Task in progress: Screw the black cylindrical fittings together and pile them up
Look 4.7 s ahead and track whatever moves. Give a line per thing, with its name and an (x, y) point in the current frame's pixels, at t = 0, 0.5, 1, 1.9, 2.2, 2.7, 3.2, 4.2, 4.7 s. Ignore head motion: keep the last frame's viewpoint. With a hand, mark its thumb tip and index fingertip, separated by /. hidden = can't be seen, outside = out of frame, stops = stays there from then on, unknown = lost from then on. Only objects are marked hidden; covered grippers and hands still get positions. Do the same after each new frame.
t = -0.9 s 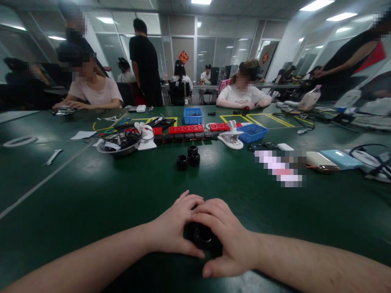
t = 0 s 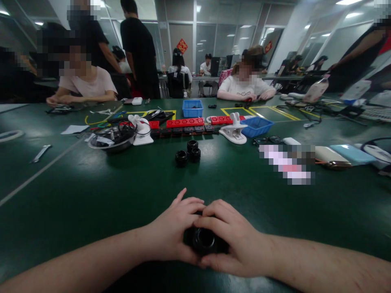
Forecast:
black cylindrical fitting body: (205, 239) (205, 239) (204, 240) (191, 235) (195, 237) (208, 236) (193, 236) (206, 234) (191, 236)
left hand: (199, 262)/(216, 227) (199, 263)/(215, 227) (201, 264)/(214, 223) (207, 270)/(215, 232) (203, 264)/(216, 230) (202, 260)/(212, 223) (208, 262)/(212, 222) (200, 259)/(209, 222) (204, 260)/(211, 225)
right hand: (202, 267)/(193, 226) (206, 263)/(194, 226) (205, 260)/(193, 225) (216, 266)/(198, 263) (204, 274)/(205, 274) (203, 272)/(201, 222) (219, 253)/(197, 254) (199, 267)/(200, 221) (216, 257)/(192, 250)

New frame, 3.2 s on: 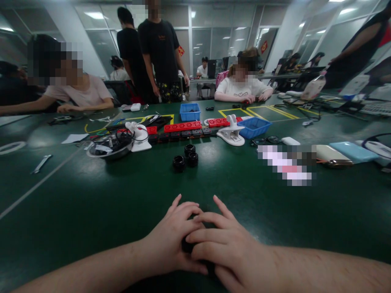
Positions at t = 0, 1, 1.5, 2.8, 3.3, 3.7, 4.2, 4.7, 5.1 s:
black cylindrical fitting body: (189, 246) (203, 243) (188, 245) (187, 245) (205, 243) (205, 247) (189, 246) (192, 242) (195, 246)
left hand: (205, 272)/(210, 229) (198, 269)/(207, 229) (202, 271)/(209, 232) (199, 267)/(209, 231) (202, 270)/(214, 223) (199, 271)/(208, 234) (203, 269)/(208, 229) (199, 267)/(210, 232) (197, 263)/(208, 235)
right hand: (215, 264)/(192, 266) (194, 280)/(195, 230) (212, 268)/(187, 262) (209, 279)/(190, 270) (205, 274)/(193, 226) (203, 265)/(193, 242) (209, 276)/(189, 264) (208, 277)/(196, 275) outside/(200, 290)

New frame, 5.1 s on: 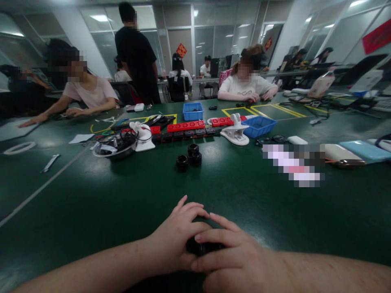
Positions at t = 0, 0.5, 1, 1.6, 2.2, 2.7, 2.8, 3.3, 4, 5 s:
black cylindrical fitting body: (200, 247) (211, 246) (197, 242) (209, 244) (193, 244) (206, 246) (208, 244) (205, 251) (211, 244) (207, 257)
left hand: (202, 264)/(213, 235) (203, 267)/(215, 228) (208, 267)/(216, 228) (208, 271)/(215, 227) (210, 271)/(216, 227) (211, 278)/(217, 223) (211, 276)/(216, 225) (205, 271)/(214, 229) (208, 283)/(208, 206) (237, 254)/(207, 232)
right hand: outside/(206, 292) (205, 274)/(198, 237) (217, 274)/(194, 268) (204, 291)/(199, 232) (222, 269)/(196, 260) (212, 286)/(196, 237) (208, 289)/(197, 231) (215, 266)/(196, 247) (231, 223)/(213, 204) (212, 289)/(200, 260)

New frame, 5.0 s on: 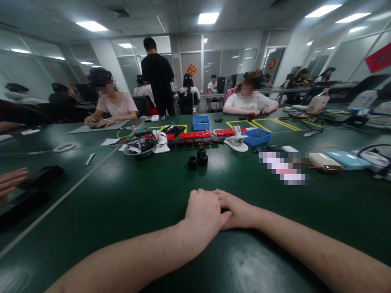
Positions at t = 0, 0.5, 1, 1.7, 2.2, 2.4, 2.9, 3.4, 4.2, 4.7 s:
black cylindrical fitting body: (212, 209) (210, 211) (219, 216) (216, 216) (208, 234) (208, 237) (206, 227) (214, 229) (216, 230) (214, 223)
black fitting cap nut: hidden hidden hidden hidden hidden (208, 244) (206, 235) (214, 235) hidden hidden
left hand: (231, 213)/(212, 202) (210, 220)/(223, 204) (219, 228)/(223, 213) (230, 228)/(230, 195) (221, 254)/(217, 230) (203, 251)/(223, 231) (219, 248)/(210, 219) (208, 235)/(219, 221) (206, 230)/(221, 229) (216, 231)/(221, 217)
right hand: (214, 232)/(206, 218) (213, 230)/(202, 211) (218, 233)/(204, 215) (212, 232)/(199, 203) (208, 256)/(196, 228) (208, 258)/(195, 228) (208, 252)/(200, 230) (218, 248)/(200, 217) (216, 247)/(202, 218) (216, 244)/(201, 216)

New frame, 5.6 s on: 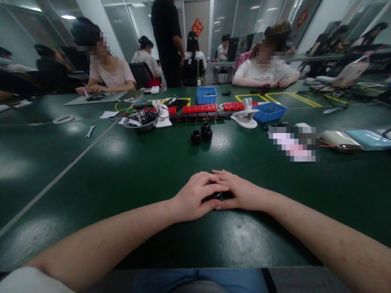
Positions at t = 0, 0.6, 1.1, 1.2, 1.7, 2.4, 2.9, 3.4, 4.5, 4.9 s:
left hand: (222, 202)/(229, 192) (211, 196)/(223, 176) (218, 201)/(227, 191) (222, 204)/(224, 189) (211, 195)/(225, 182) (210, 188)/(225, 179) (221, 201)/(221, 186) (208, 185)/(219, 177) (207, 189)/(225, 178) (208, 193)/(229, 193)

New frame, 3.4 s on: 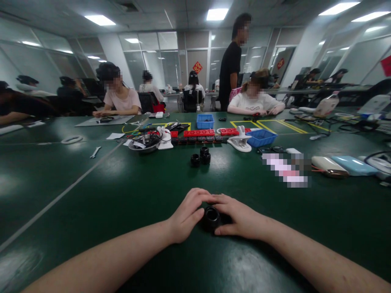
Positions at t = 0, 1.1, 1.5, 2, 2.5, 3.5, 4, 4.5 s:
black cylindrical fitting body: (212, 216) (213, 216) (215, 221) (213, 215) (214, 218) (213, 216) (218, 210) (227, 208)
black fitting cap nut: (212, 224) (212, 224) (214, 226) (213, 221) (213, 225) (212, 224) (208, 218) (209, 210)
left hand: (206, 210)/(217, 202) (206, 214)/(222, 204) (206, 218)/(226, 219) (223, 229)/(220, 211) (211, 221)/(225, 213) (219, 245)/(217, 198) (212, 231)/(215, 209) (212, 221)/(210, 206)
right hand: (216, 237)/(206, 212) (217, 236)/(205, 210) (217, 237)/(206, 212) (216, 234)/(206, 211) (217, 235)/(206, 211) (218, 236)/(209, 212) (217, 220)/(212, 200) (225, 212)/(224, 209)

